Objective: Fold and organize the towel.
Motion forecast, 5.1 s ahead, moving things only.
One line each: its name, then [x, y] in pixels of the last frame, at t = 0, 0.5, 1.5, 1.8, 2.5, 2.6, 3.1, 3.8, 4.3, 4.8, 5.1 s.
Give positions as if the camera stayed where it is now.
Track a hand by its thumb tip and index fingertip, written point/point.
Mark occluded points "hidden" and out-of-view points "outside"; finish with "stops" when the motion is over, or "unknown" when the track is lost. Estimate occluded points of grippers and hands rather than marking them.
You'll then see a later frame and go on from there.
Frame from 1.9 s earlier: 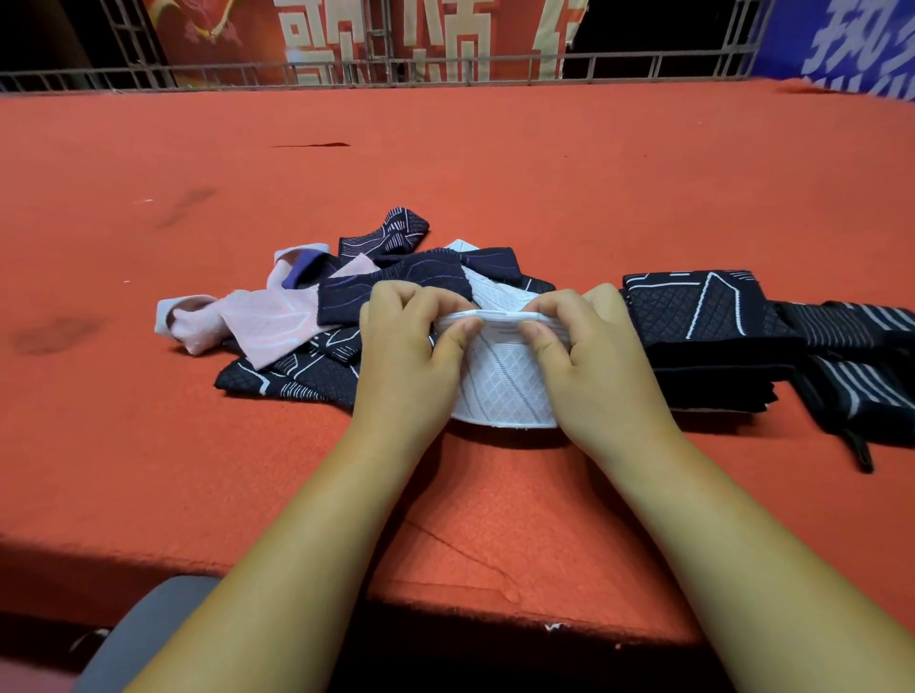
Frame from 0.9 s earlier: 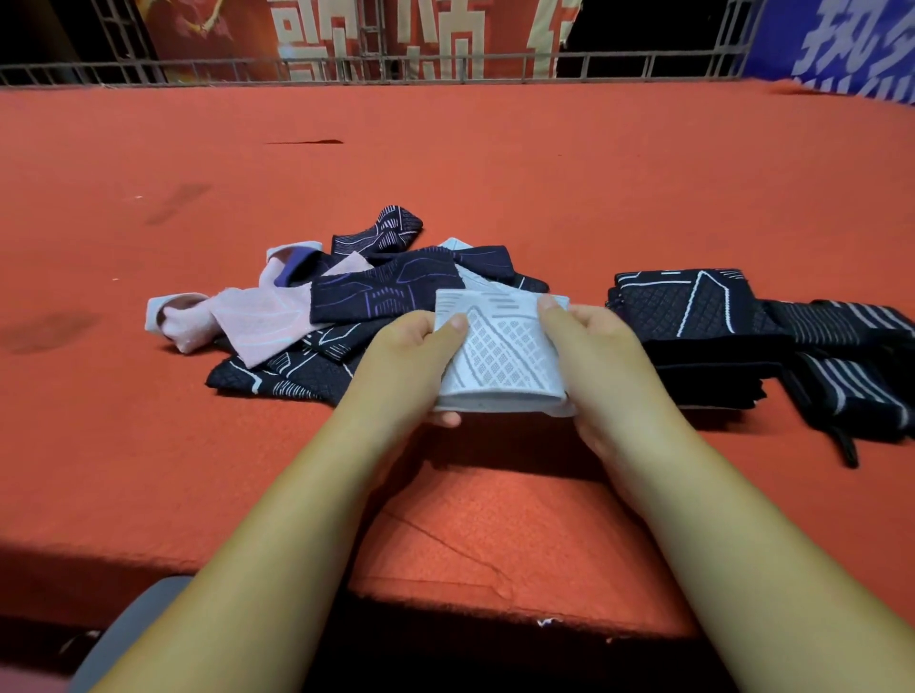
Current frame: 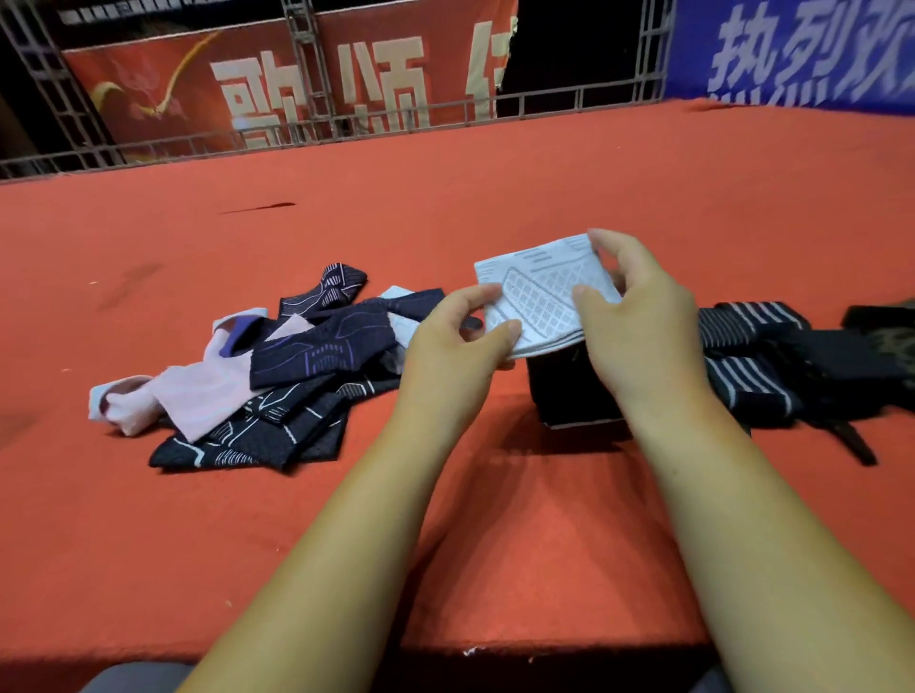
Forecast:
white patterned fabric sleeve: [545, 293] [584, 325] [574, 333] stops
navy fabric sleeve with purple lines: [323, 351] [323, 351] [323, 351] [315, 353] [401, 426] [401, 428] [392, 421] [391, 417] [400, 416] [390, 392] [409, 331]
left hand: [514, 324]/[500, 289] [555, 346]/[549, 321] [381, 399]/[375, 367] [357, 366]/[356, 333] [363, 399]/[357, 352] [368, 404]/[365, 359] [353, 400]/[352, 373] [340, 383]/[337, 388] [363, 403]/[375, 415] [347, 400]/[358, 381] [379, 388]/[374, 338]
right hand: [585, 289]/[591, 233] [635, 328]/[623, 303] [460, 344]/[445, 349] [436, 374]/[423, 366] [413, 378]/[419, 337] [418, 377]/[408, 359] [397, 393]/[390, 367] [397, 375]/[402, 371] [414, 400]/[417, 393] [410, 394]/[420, 384] [453, 338]/[449, 295]

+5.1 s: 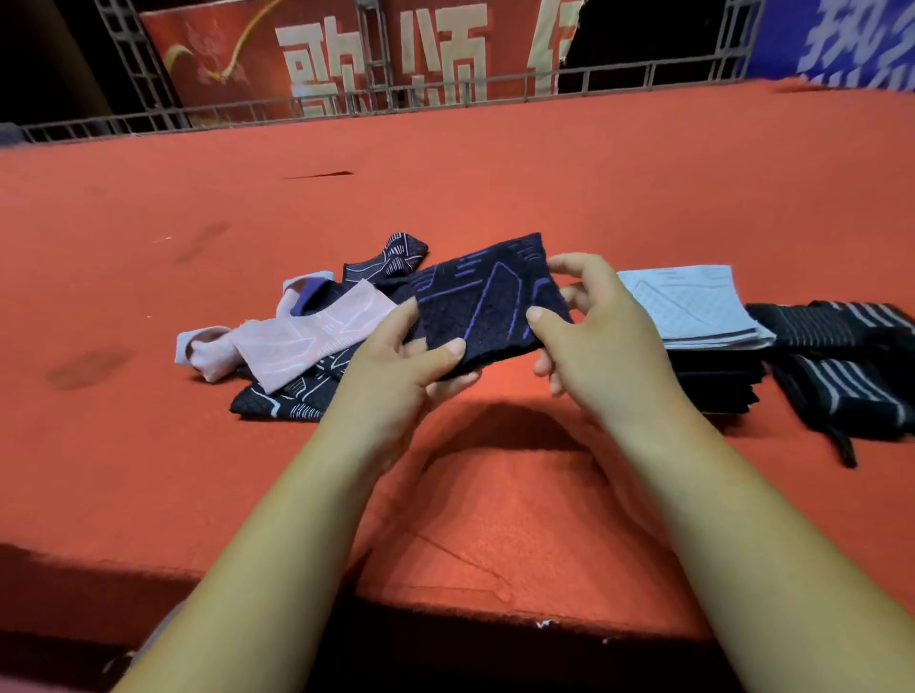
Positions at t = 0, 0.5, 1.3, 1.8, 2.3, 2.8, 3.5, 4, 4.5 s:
navy fabric sleeve with purple lines: [486, 303] [648, 258] [655, 300] [688, 297] stops
pink patterned fabric sleeve: [310, 334] [310, 334] [310, 334] [310, 334] [310, 334] [308, 331] [434, 391] [442, 389] [444, 389]
left hand: [461, 355]/[458, 305] [621, 279]/[619, 224] [652, 309]/[632, 264] [541, 334]/[540, 321] [361, 369]/[361, 350] [374, 347]/[350, 344] [409, 365]/[413, 320] [430, 365]/[431, 329] [427, 353]/[435, 334]
right hand: [544, 311]/[545, 266] [732, 271]/[707, 214] [754, 290]/[740, 264] [588, 295]/[569, 290] [457, 374]/[439, 368] [471, 383]/[448, 380] [489, 355]/[474, 326] [463, 367]/[462, 320] [471, 357]/[465, 352]

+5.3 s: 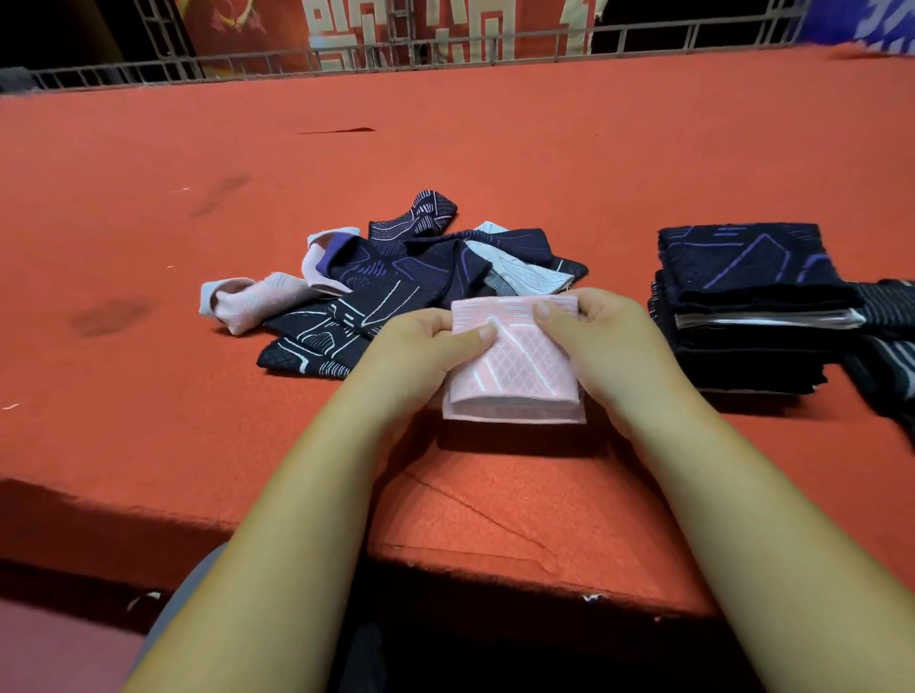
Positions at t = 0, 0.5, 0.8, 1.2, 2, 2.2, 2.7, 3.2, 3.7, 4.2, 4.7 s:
pink patterned fabric sleeve: [513, 359] [508, 330] [511, 307] [569, 236] [777, 247] stops
black fabric sleeve with white lines: [377, 304] [377, 304] [377, 304] [377, 304] [377, 304] [377, 304] [377, 304] [395, 292] [449, 279] [508, 281] [506, 347]
left hand: [493, 332]/[493, 338] [489, 344]/[480, 297] [486, 339]/[472, 290] [531, 287]/[521, 223] [731, 277]/[719, 240] [740, 273]/[717, 243] [599, 283]/[609, 273] [430, 336]/[417, 323] [427, 300]/[443, 269] [471, 334]/[481, 257] [480, 328]/[463, 248]
right hand: [541, 307]/[538, 315] [521, 337]/[513, 325] [537, 324]/[539, 303] [633, 263]/[616, 218] [839, 266]/[832, 224] [846, 261]/[842, 221] [689, 225]/[668, 214] [526, 337]/[511, 336] [532, 317]/[521, 321] [593, 251]/[544, 295] [537, 315]/[539, 269]

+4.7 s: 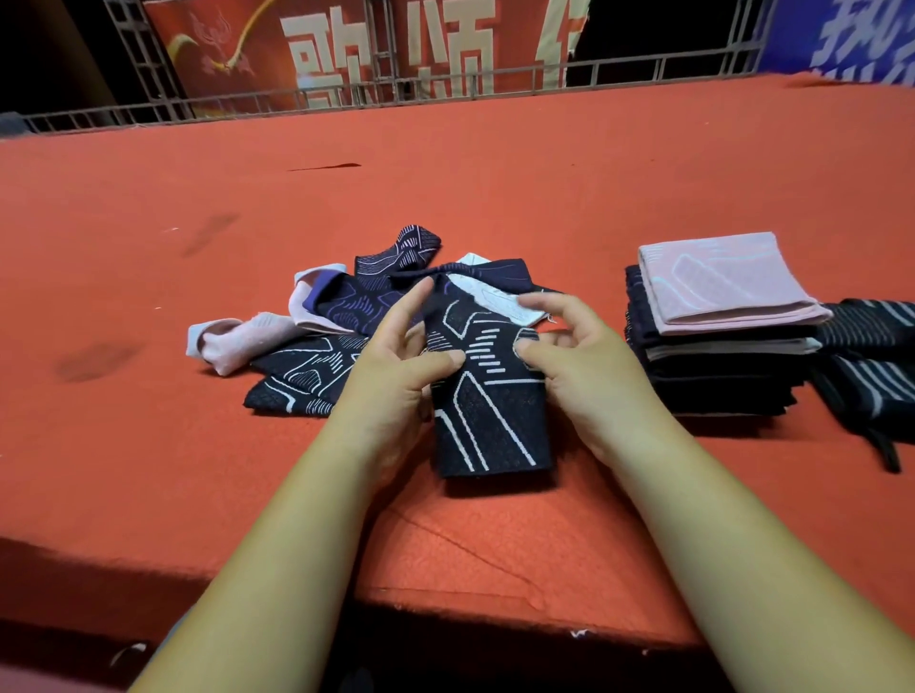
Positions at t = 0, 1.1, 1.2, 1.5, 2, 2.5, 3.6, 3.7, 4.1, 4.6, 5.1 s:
black fabric sleeve with white lines: [486, 383] [486, 382] [488, 383] [489, 378] [485, 374] [497, 378] [748, 216] [746, 237] [737, 269] [719, 270] [719, 270]
left hand: [462, 364]/[443, 287] [458, 359]/[460, 313] [463, 358]/[466, 316] [460, 349]/[463, 314] [459, 338]/[460, 334] [466, 323]/[464, 313] [675, 234]/[649, 204] [683, 249]/[655, 223] [691, 284]/[667, 259] [609, 288]/[623, 270] [443, 384]/[449, 378]
right hand: [517, 349]/[515, 305] [505, 353]/[499, 314] [509, 349]/[502, 314] [510, 343]/[504, 311] [510, 338]/[509, 330] [527, 311]/[525, 311] [793, 214]/[809, 182] [789, 232]/[804, 198] [783, 281]/[772, 247] [747, 225]/[721, 230] [510, 341]/[498, 350]

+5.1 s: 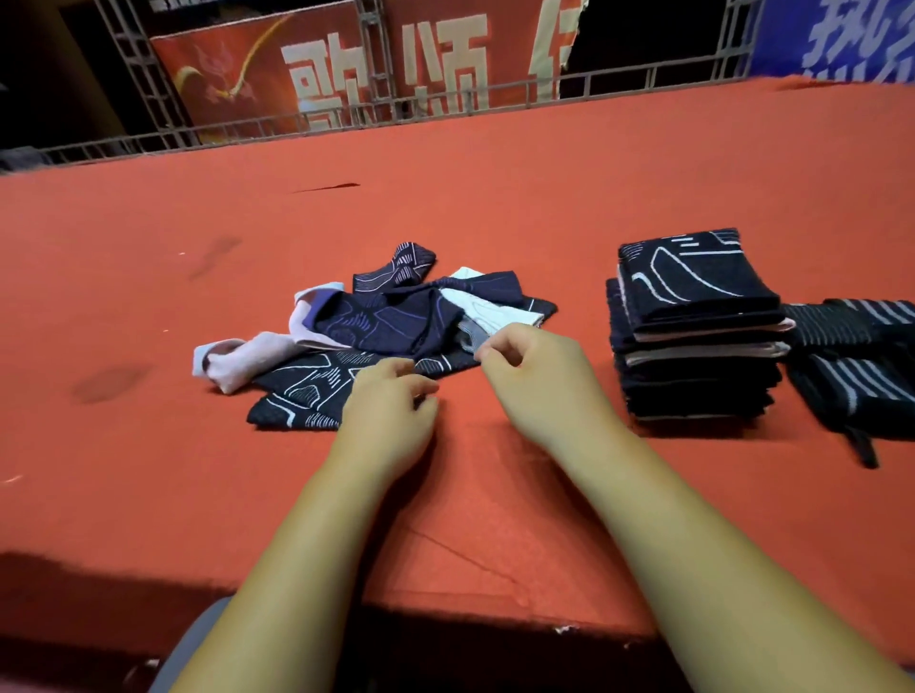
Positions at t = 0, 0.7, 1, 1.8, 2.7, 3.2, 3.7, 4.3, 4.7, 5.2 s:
black fabric sleeve with white lines: [327, 380] [411, 388] [433, 362] [486, 403] [477, 392] [472, 387] [496, 400] [504, 392] [502, 400] [481, 409]
left hand: [432, 396]/[439, 389] [414, 367]/[425, 339] [358, 314]/[405, 307] [465, 379]/[466, 346] [454, 365]/[452, 340] [453, 356]/[445, 355] [485, 380]/[489, 386] [502, 392]/[478, 357] [509, 402]/[478, 356] [480, 390]/[472, 372]
right hand: [492, 353]/[482, 362] [470, 395]/[468, 365] [474, 374]/[477, 382] [490, 365]/[479, 348] [489, 359]/[480, 335] [489, 350]/[503, 344] [525, 342]/[538, 340] [537, 374]/[563, 363] [534, 387]/[567, 372] [515, 397]/[543, 374]

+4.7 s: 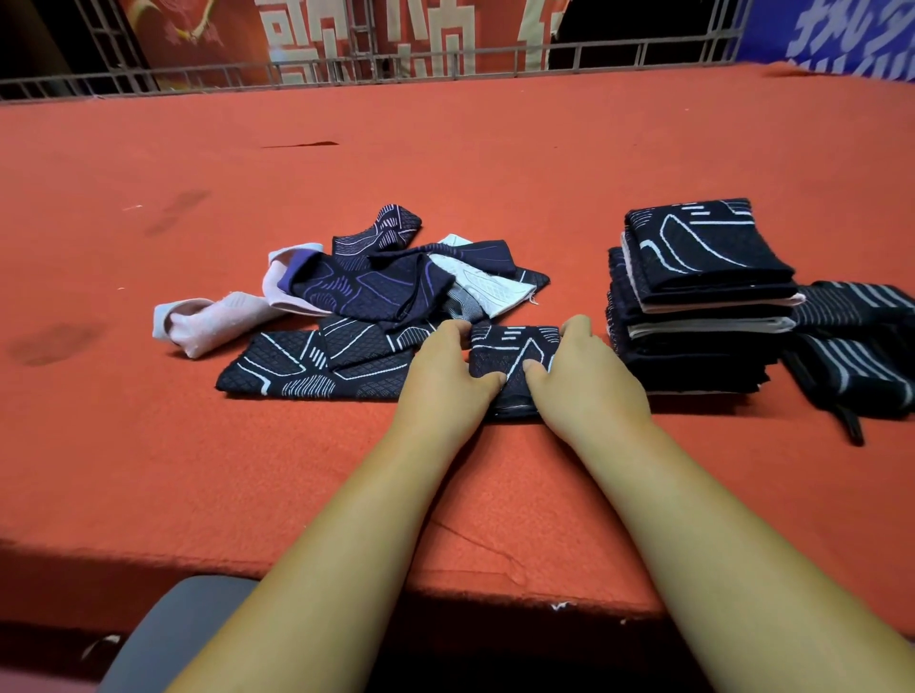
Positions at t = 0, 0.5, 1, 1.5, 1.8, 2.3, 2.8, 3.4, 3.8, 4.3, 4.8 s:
black fabric sleeve with white lines: [512, 367] [498, 374] [510, 408] stops
black fabric sleeve with white lines: [310, 366] [310, 366] [290, 370] [368, 369] [388, 367] [415, 382] [434, 342] [429, 331] [442, 337] [470, 314] [500, 352]
left hand: [503, 374]/[471, 325] [473, 360]/[464, 342] [374, 387]/[386, 370] [362, 278]/[376, 309] [369, 279]/[396, 284] [441, 349]/[438, 311] [434, 321]/[435, 280] [429, 302]/[425, 302] [428, 289]/[431, 291] [470, 325]/[449, 310] [493, 360]/[469, 327]
right hand: [530, 359]/[564, 344] [510, 369]/[539, 347] [476, 376]/[480, 375] [439, 357]/[447, 336] [467, 321]/[483, 280] [512, 298]/[493, 292] [493, 318]/[491, 283] [487, 312]/[499, 306] [487, 307]/[485, 304] [514, 305]/[537, 295] [556, 360]/[541, 329]

